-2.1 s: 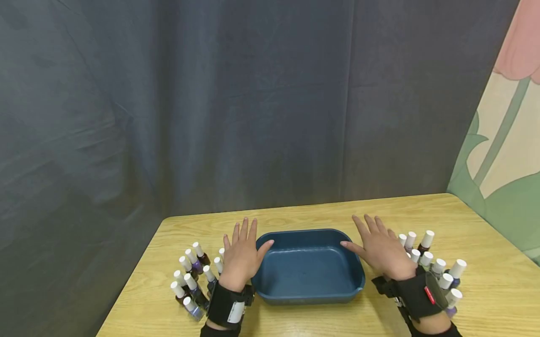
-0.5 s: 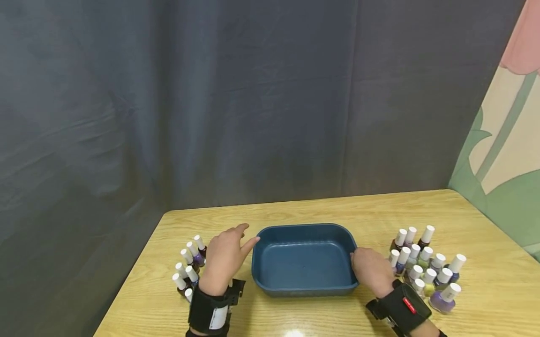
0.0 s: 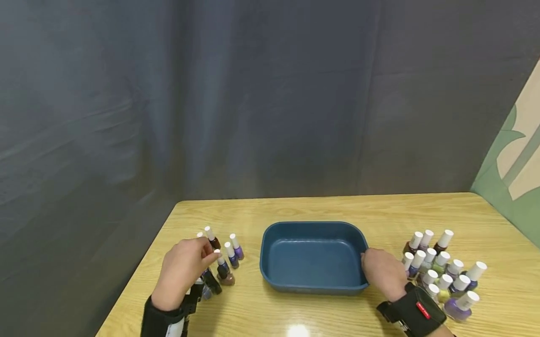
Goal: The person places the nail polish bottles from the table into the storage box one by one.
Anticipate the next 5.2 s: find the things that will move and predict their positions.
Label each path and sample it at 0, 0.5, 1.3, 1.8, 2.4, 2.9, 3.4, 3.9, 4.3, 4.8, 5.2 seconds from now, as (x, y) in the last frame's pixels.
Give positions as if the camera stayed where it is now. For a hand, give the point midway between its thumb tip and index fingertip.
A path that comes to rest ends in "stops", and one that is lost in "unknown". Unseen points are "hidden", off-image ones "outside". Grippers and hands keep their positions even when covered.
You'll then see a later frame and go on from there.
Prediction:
black nail polish bottle with black cap: (213, 284) (213, 284) (214, 284) (221, 286) (265, 257) (272, 270) (278, 275) stops
left hand: (221, 257) (208, 276) (215, 277) (222, 281) (266, 253) (278, 263) (284, 266) (281, 265) (278, 265) (277, 267) (282, 267)

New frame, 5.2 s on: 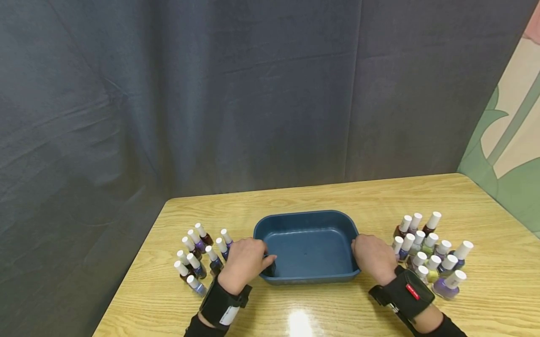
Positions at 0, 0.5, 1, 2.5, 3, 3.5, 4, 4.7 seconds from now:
brown nail polish bottle with black cap: (216, 268) (216, 268) (221, 272) (243, 245) (281, 250) (278, 264) stops
left hand: (275, 260) (241, 249) (221, 263) (245, 245) (283, 246) (285, 259) (281, 262) (280, 264)

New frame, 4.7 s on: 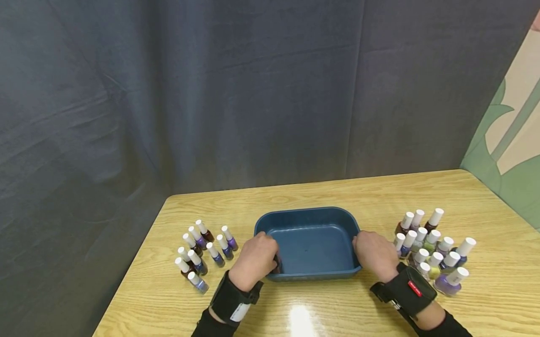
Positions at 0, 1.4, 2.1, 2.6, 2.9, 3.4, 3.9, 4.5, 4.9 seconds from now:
light blue nail polish bottle with white cap: (198, 282) (199, 284) (204, 281) (242, 249) (274, 240) (287, 260) (287, 264) stops
left hand: (281, 261) (196, 279) (200, 276) (242, 250) (276, 238) (292, 254) (294, 262) (291, 265) (294, 260)

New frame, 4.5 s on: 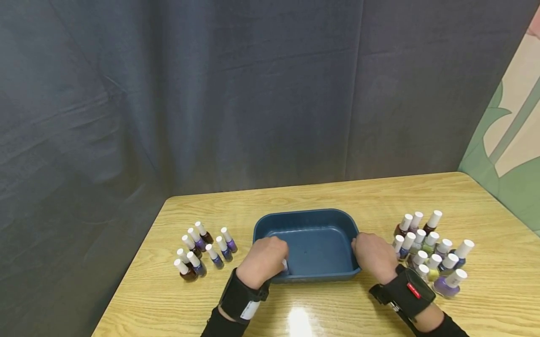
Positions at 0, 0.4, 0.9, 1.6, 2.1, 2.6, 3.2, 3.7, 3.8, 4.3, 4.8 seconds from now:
slate blue nail polish bottle with white cap: (214, 256) (214, 256) (214, 256) (215, 257) (215, 257) (219, 257) (252, 237) (264, 243) (265, 244) stops
left hand: (290, 267) (293, 261) (223, 238) (218, 248) (218, 248) (220, 247) (253, 229) (270, 234) (272, 235) (273, 239) (273, 240)

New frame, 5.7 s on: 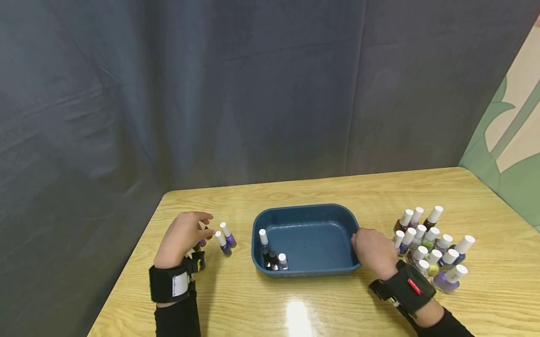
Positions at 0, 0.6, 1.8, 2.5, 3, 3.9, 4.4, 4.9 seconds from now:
dark blue nail polish bottle with white cap: (223, 243) (223, 244) (236, 233) (272, 231) (273, 242) stops
left hand: (220, 225) (227, 239) (236, 227) (277, 229) (282, 238) (281, 239) (275, 231) (228, 221)

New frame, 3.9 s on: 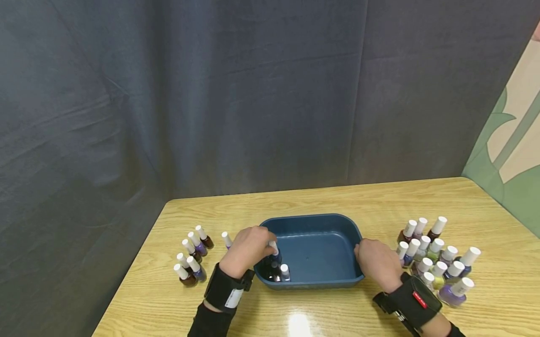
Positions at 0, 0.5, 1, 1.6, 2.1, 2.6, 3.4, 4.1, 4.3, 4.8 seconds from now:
purple nail polish bottle with white cap: (228, 242) (228, 242) (228, 242) (230, 246) (231, 237) (262, 225) (288, 242) (285, 251) stops
left hand: (283, 248) (277, 240) (230, 229) (232, 236) (233, 229) (260, 223) (293, 239) (291, 245) (290, 248) (291, 251)

